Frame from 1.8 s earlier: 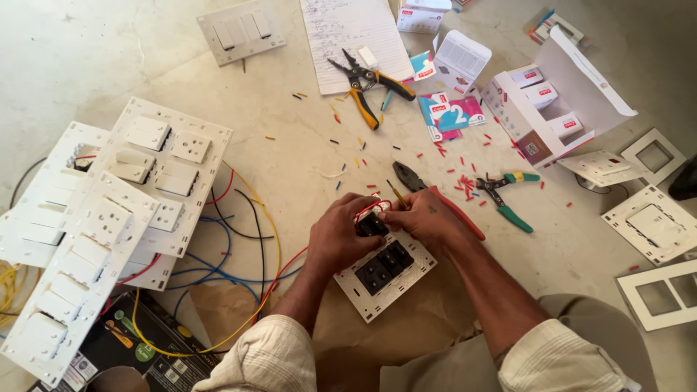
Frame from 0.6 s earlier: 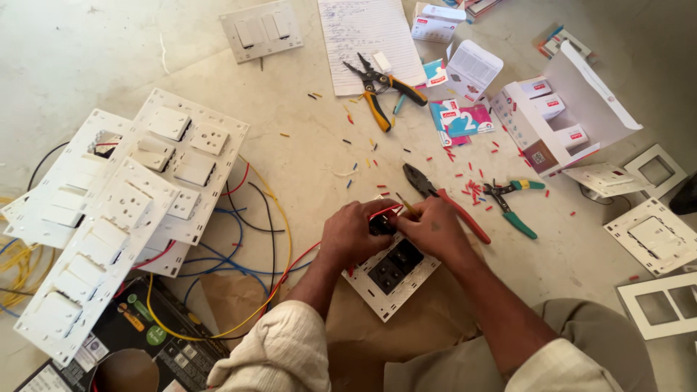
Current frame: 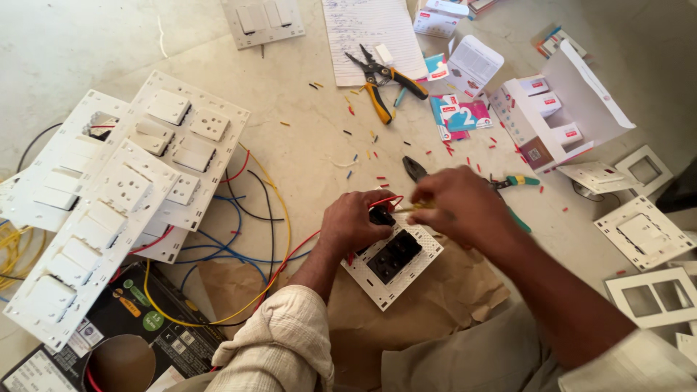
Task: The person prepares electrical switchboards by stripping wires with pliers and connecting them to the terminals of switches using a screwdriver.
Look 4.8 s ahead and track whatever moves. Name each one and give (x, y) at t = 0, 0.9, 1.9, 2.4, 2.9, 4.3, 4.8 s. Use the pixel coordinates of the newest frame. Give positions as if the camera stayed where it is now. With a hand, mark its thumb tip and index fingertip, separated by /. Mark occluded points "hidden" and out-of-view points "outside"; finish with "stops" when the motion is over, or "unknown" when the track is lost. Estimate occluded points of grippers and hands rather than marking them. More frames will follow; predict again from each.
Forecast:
left hand: (388, 231)/(391, 198) (386, 232)/(392, 194) (387, 229)/(384, 202) (387, 227)/(376, 210) (388, 227)/(386, 202) stops
right hand: (408, 222)/(413, 200) (393, 215)/(403, 199) (386, 206)/(394, 196) (386, 207)/(384, 200) (397, 212)/(398, 199) (393, 203)/(387, 192) (386, 202)/(395, 188)

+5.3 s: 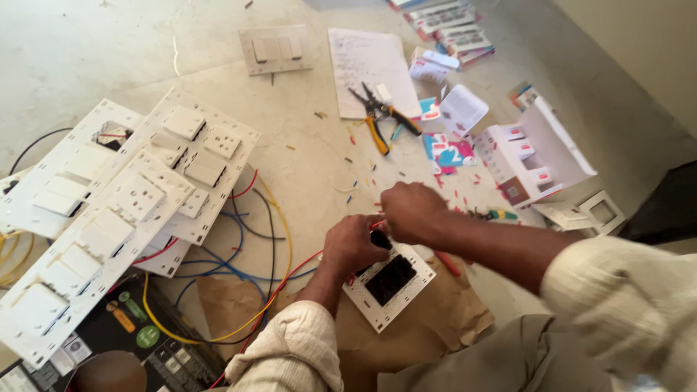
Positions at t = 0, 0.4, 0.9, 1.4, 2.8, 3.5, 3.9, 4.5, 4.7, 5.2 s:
white switchboard with black modules and red jumpers: (387, 273) (386, 273) (385, 274) (390, 272) (386, 266) (383, 261) (384, 262) (383, 263) (382, 261) (360, 254)
yellow screwdriver: hidden hidden hidden hidden (395, 232) (396, 238) (411, 235) (396, 236) (394, 233) (433, 234)
long red wire: (298, 269) (298, 268) (298, 268) (302, 266) (300, 266) (300, 262) (302, 260) (301, 262) (299, 261) (286, 244)
left hand: (383, 256)/(387, 228) (384, 254)/(388, 221) (384, 252)/(387, 229) (389, 251)/(391, 228) (384, 254)/(366, 228) (382, 245)/(366, 221) (381, 246)/(365, 219) (379, 245)/(365, 221) (379, 245)/(363, 219) (358, 244)/(364, 216)
right hand: (387, 230)/(397, 219) (391, 232)/(408, 223) (392, 236)/(399, 224) (413, 239)/(412, 238) (415, 243)/(416, 238) (403, 238)/(419, 234) (399, 238)/(408, 219) (396, 235)/(421, 240) (400, 223)/(418, 239) (427, 232)/(435, 236)

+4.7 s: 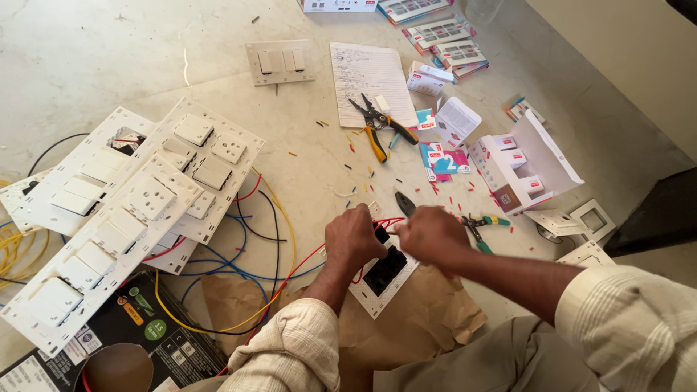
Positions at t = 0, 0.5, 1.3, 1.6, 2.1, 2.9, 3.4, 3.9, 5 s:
white switchboard with black modules and red jumpers: (382, 266) (362, 258) (361, 258) (363, 250) (353, 243) stops
yellow screwdriver: (392, 233) (429, 236) (453, 250) stops
red-handled pliers: (408, 208) (408, 208) (408, 208) (408, 208) (421, 223) (409, 272) (410, 269) stops
long red wire: (302, 264) (290, 246) (379, 255) (283, 271) (287, 260) stops
left hand: (380, 250)/(364, 224) (359, 248)/(365, 222) (367, 254)/(365, 252) (360, 270)/(363, 273) (365, 252)/(364, 252) (364, 236)/(357, 236) (372, 234)/(364, 235) (368, 236)/(362, 238) (368, 236)/(372, 235)
right hand: (400, 228)/(417, 244) (425, 238)/(434, 242) (394, 254)/(389, 244) (414, 236)/(410, 224) (415, 248)/(420, 256) (399, 302)/(396, 307) (398, 299)/(394, 303) (392, 292)/(400, 301) (388, 282)/(385, 286)

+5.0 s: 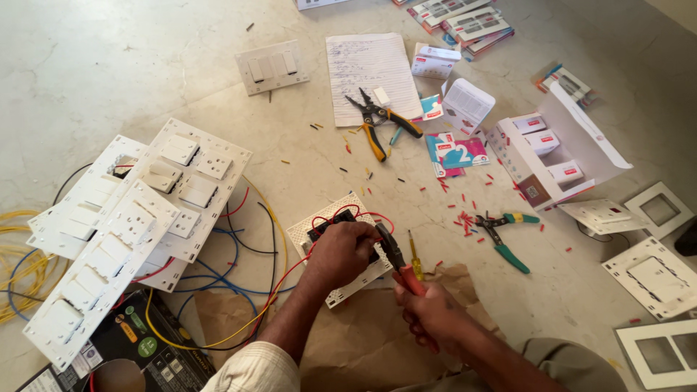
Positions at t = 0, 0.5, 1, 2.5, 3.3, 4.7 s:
red-handled pliers: (404, 274) (407, 259) (409, 257) (424, 243) stops
long red wire: (286, 273) (289, 281) (293, 281) (304, 289) (302, 287) (296, 288)
left hand: (369, 242)/(375, 239) (376, 233)/(371, 225) (375, 237)/(371, 241) (390, 230)/(394, 203) (387, 226)/(387, 227) (395, 226)/(399, 228)
right hand: (395, 290)/(396, 292) (406, 282)/(402, 279) (409, 273)/(418, 265) (417, 256)/(411, 249) (417, 258)/(412, 260) (417, 264)/(423, 272)

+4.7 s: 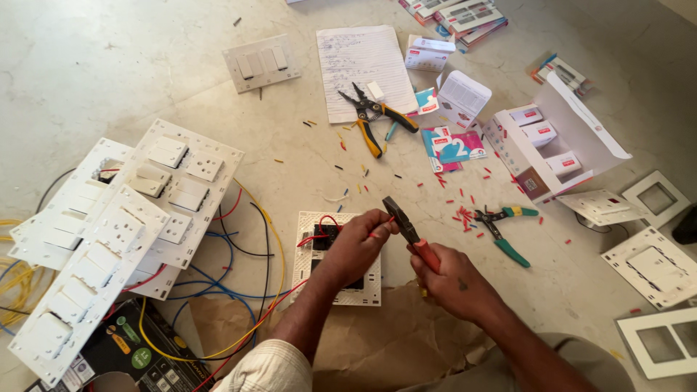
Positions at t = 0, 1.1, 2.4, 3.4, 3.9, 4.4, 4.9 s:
red-handled pliers: (416, 243) (440, 221) (427, 227) stops
long red wire: (291, 291) (291, 301) (264, 318) (384, 263) (276, 287) (266, 309) (274, 293)
left hand: (390, 224)/(394, 226) (371, 219)/(354, 182) (385, 249)/(384, 261) (386, 269)/(384, 269) (378, 268)/(378, 265) (375, 256)/(378, 251) (364, 252)/(375, 250)
right hand: (413, 261)/(420, 269) (431, 249)/(458, 232) (395, 260)/(392, 247) (390, 265)/(393, 264) (394, 261)/(401, 269) (388, 258)/(383, 244) (389, 257)/(391, 257)

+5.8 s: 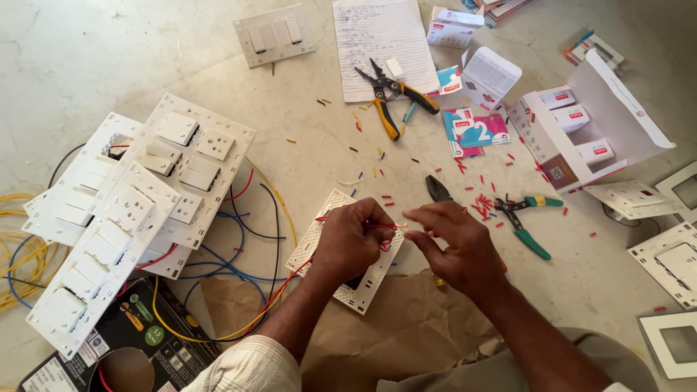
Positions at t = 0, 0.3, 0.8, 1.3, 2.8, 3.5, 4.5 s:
white switchboard with black modules and red jumpers: (345, 252) (345, 252) (345, 252) (345, 252) (345, 252) (352, 244) (358, 220)
yellow screwdriver: (439, 279) (439, 279) (439, 279) (439, 279) (439, 279) (442, 226) (432, 244)
long red wire: (293, 274) (290, 276) (290, 275) (293, 271) (389, 225) (382, 237) (382, 237)
left hand: (390, 232)/(383, 228) (394, 233)/(387, 231) (388, 226)/(388, 224) (397, 231)/(391, 229) (401, 237)/(392, 227) (349, 237)/(317, 231) (353, 209)/(329, 206)
right hand: (408, 236)/(409, 212) (406, 236)/(411, 228) (414, 234)/(410, 226) (414, 237)/(415, 236) (412, 231)/(416, 227) (445, 231)/(446, 224) (412, 247)/(421, 236)

